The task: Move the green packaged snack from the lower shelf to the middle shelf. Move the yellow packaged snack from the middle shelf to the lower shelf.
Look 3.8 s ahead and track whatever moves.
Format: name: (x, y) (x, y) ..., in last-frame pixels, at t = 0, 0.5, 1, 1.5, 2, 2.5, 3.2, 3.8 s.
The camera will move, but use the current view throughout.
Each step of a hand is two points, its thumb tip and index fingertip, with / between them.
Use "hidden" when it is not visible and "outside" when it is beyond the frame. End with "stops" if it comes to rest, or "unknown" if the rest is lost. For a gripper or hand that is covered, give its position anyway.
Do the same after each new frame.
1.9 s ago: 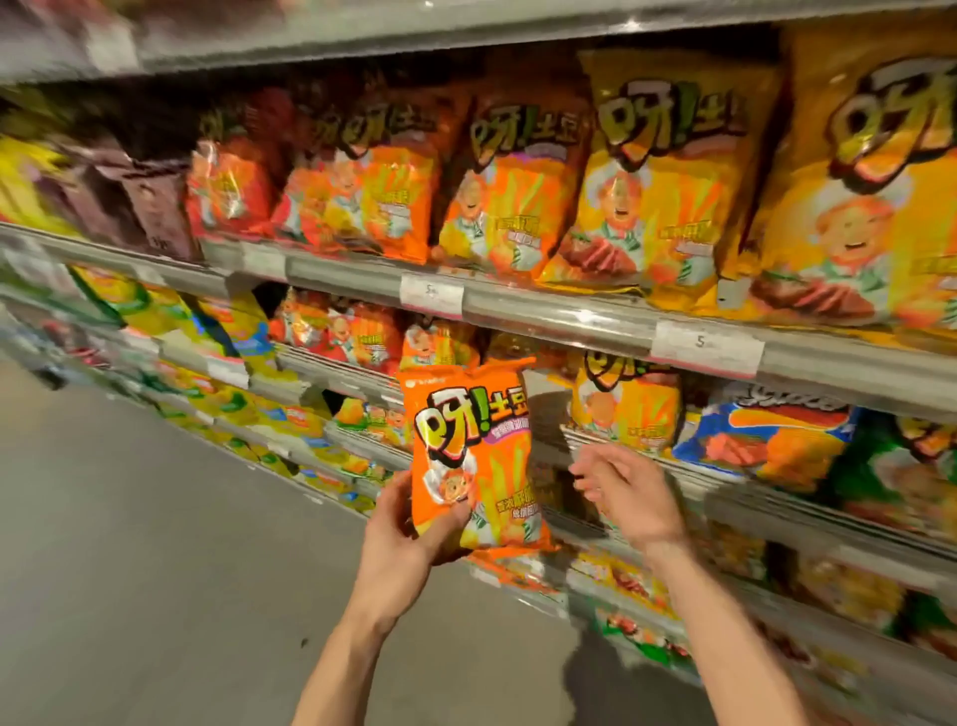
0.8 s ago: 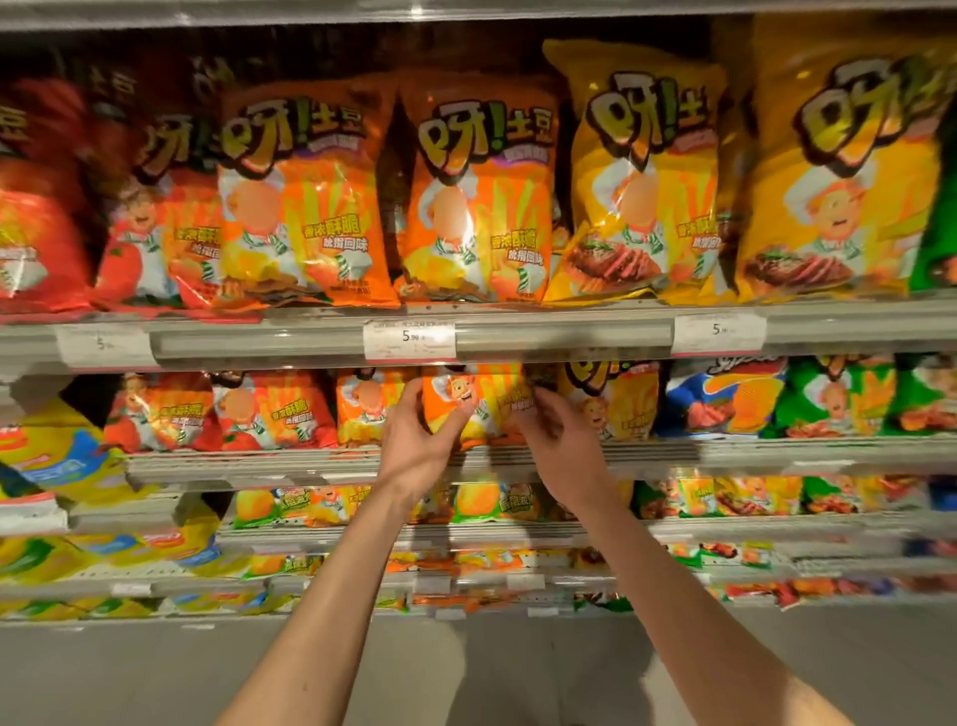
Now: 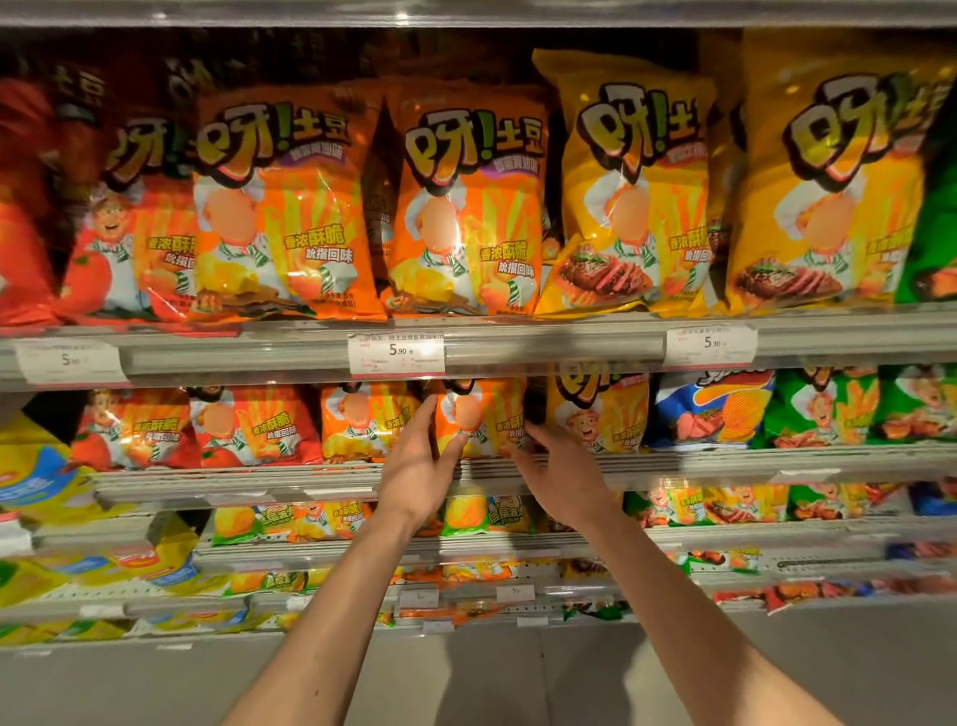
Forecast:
blue chip bag: (712, 407) (712, 407) (712, 407) (712, 407) (712, 407) (717, 401) (747, 430) (852, 514)
left hand: (465, 431)/(434, 394) (447, 440)/(435, 409) (439, 512)/(442, 501) (606, 492)/(608, 484) (708, 412)/(671, 389) (716, 397)/(678, 383) (724, 429)/(706, 416) (710, 499)/(708, 486)
right hand: (510, 443)/(518, 429) (536, 451)/(533, 435) (640, 554)/(628, 554) (798, 502)/(785, 503) (798, 400)/(785, 393) (773, 404)/(762, 390) (777, 410)/(751, 395) (880, 531)/(886, 513)

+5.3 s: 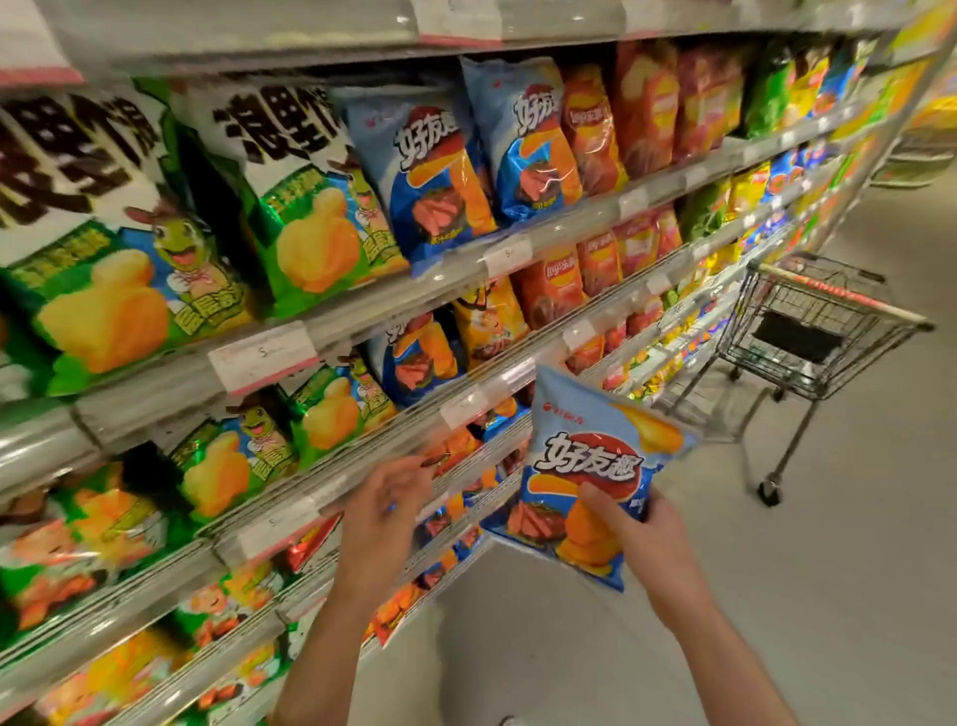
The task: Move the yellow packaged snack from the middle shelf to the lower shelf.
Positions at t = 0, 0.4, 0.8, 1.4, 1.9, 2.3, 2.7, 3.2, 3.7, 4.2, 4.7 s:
blue chip bag: (586, 476) (603, 383) (585, 336) (584, 317) (578, 316) (534, 321) (499, 320) (488, 324) stops
yellow potato stick bag: (487, 317) (487, 317) (487, 317) (495, 321) (502, 318) (450, 355) (458, 348) (456, 348) (455, 367) (392, 477) outside
left hand: (427, 473)/(428, 462) (460, 389)/(458, 382) (473, 349)/(466, 340) (507, 316)/(460, 309) (502, 307)/(470, 306) (457, 348)/(420, 361) (464, 341)/(436, 340) (472, 344)/(441, 350) (482, 367)/(454, 388) (431, 498)/(364, 510) outside
right hand: (584, 491)/(593, 472) (607, 392)/(607, 383) (595, 341)/(590, 335) (594, 317)/(587, 311) (589, 313)/(584, 308) (543, 301)/(531, 298) (503, 296)/(498, 288) (500, 319)/(495, 311) (542, 327)/(537, 321) (510, 411)/(509, 414) (314, 586)/(310, 594)

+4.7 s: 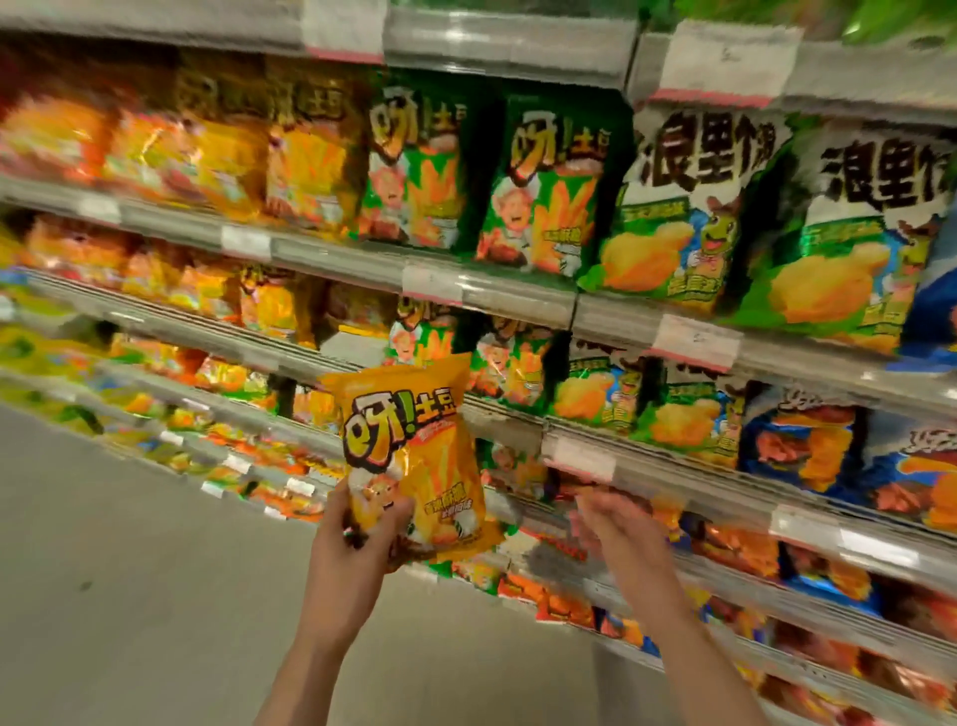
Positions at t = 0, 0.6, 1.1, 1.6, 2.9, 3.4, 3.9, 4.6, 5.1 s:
yellow potato stick bag: (411, 457) (269, 373) (311, 330) (333, 320) stops
green and white chip bag: hidden hidden (249, 389) (249, 389) (249, 389) (249, 389) (249, 389) (249, 389) (262, 373)
left hand: (406, 506)/(378, 472) (258, 403)/(245, 394) (292, 333)/(284, 326) (320, 309)/(324, 296) (150, 339)/(151, 332) (14, 341)/(16, 332) (37, 321)/(37, 316) (137, 354)/(137, 342) (157, 351)/(164, 346)
right hand: (581, 506)/(576, 508) (368, 382)/(362, 383) (320, 339)/(346, 327) (344, 319)/(359, 319) (285, 365)/(293, 364) (149, 359)/(148, 357) (152, 342)/(151, 343) (218, 374)/(225, 371) (250, 372)/(287, 373)

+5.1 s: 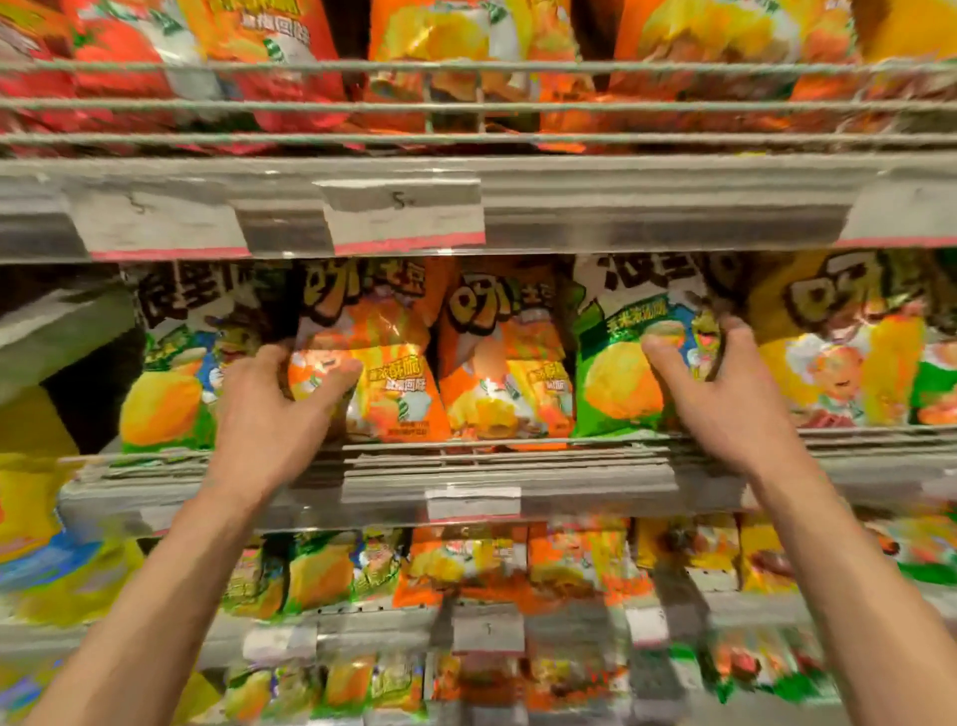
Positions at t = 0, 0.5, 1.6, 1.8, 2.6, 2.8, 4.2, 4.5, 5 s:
orange potato stick bag: (371, 352) (356, 345) (103, 396) (143, 398) (528, 375) (600, 354) (623, 343) (649, 368) (649, 368)
green and white chip bag: (643, 347) (646, 342) (343, 345) (344, 352) (335, 359) (335, 359) (351, 360) (357, 376) (357, 376)
left hand: (354, 361)/(317, 368) (333, 331)/(293, 323) (41, 396)/(1, 363) (79, 403)/(32, 366) (457, 357)/(442, 323) (434, 366)/(401, 317) (417, 401)/(389, 330) (417, 408)/(388, 343) (453, 375)/(439, 355)
right hand: (647, 342)/(699, 333) (653, 317)/(731, 286) (335, 333)/(411, 319) (351, 338)/(411, 307) (550, 359)/(569, 349) (626, 333)/(634, 324) (586, 365)/(634, 325) (592, 375)/(638, 332) (660, 377)/(659, 362)

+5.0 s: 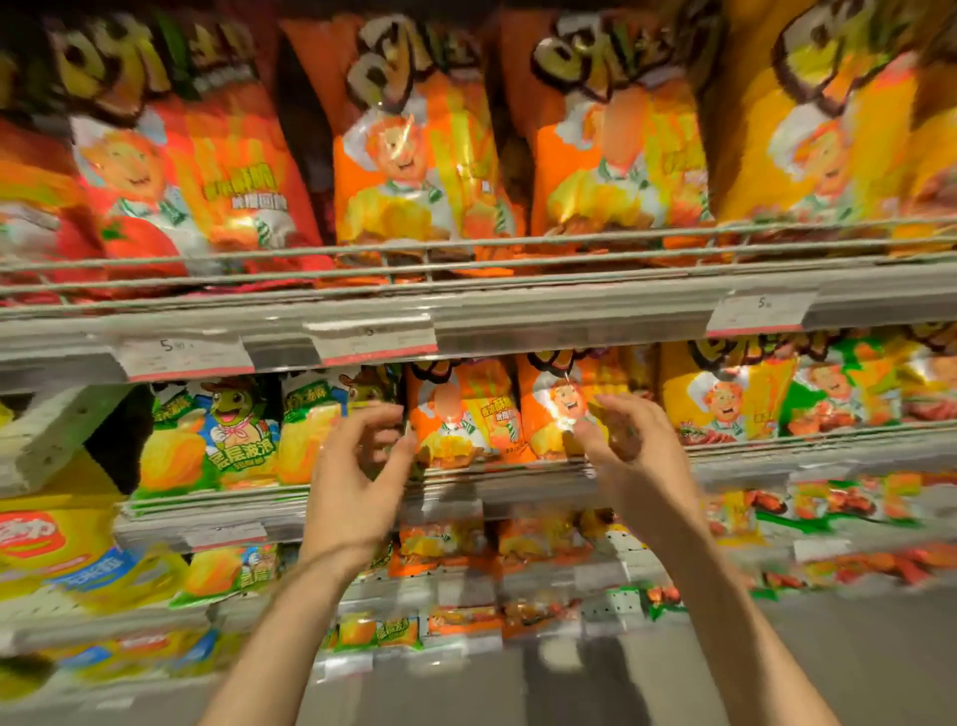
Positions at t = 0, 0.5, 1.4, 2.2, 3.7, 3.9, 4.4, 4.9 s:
green potato stick bag: hidden (866, 381) (866, 381) (866, 381) (866, 381) (866, 381) (879, 366) (878, 366)
left hand: (420, 432)/(409, 417) (373, 341)/(390, 336) (762, 218)/(794, 207) outside (890, 387)/(828, 357) (883, 389)/(829, 353) (870, 386)/(834, 347) (869, 384)/(836, 347)
right hand: (581, 421)/(584, 404) (778, 384)/(757, 382) outside outside outside outside outside outside

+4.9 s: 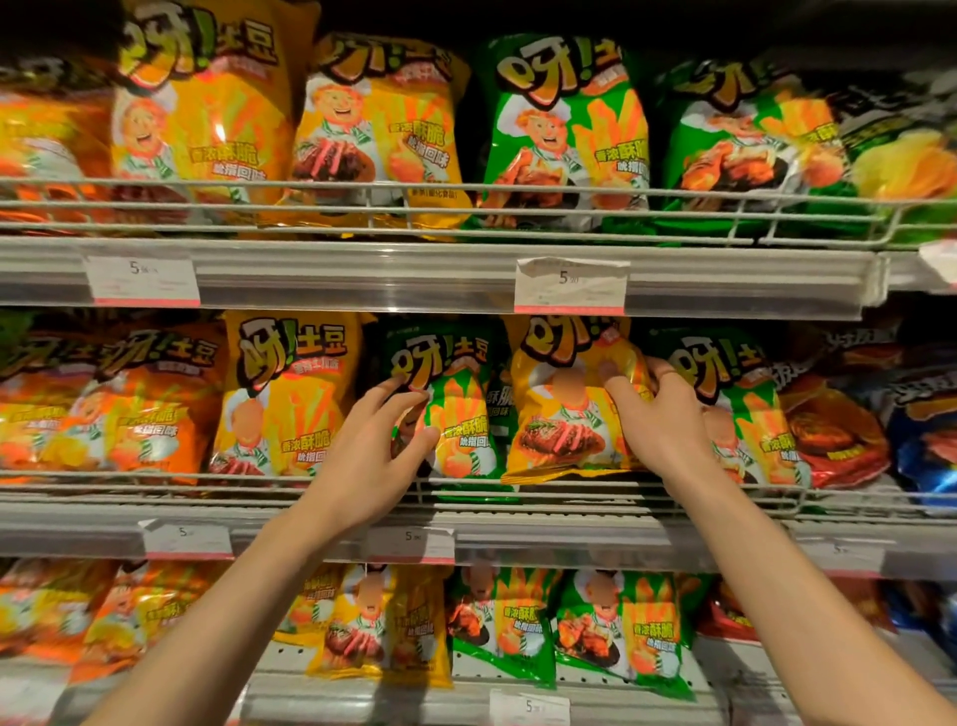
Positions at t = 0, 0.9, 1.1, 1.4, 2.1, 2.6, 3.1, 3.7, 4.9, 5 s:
yellow potato stick bag: (576, 397) (572, 397) (582, 396) (590, 395) (588, 398) (498, 395) (430, 393) (400, 393) (430, 397) (433, 398)
green potato stick bag: (444, 404) (446, 403) (454, 397) (465, 395) (426, 412) (304, 419) (276, 424) (517, 411) (558, 401) (559, 401)
left hand: (433, 424)/(423, 386) (434, 410)/(402, 368) (438, 389)/(387, 347) (456, 400)/(407, 356) (393, 393)/(366, 352) (262, 431)/(239, 382) (232, 425)/(206, 380) (483, 394)/(455, 361) (459, 404)/(447, 350) (461, 404)/(448, 348)
right hand: (608, 369)/(625, 360) (609, 385)/(613, 393) (619, 374)/(619, 384) (629, 366)/(635, 378) (624, 371)/(629, 391) (536, 368)/(552, 391) (443, 374)/(468, 379) (537, 381)/(546, 379) (556, 398)/(588, 360) (548, 405)/(572, 384)

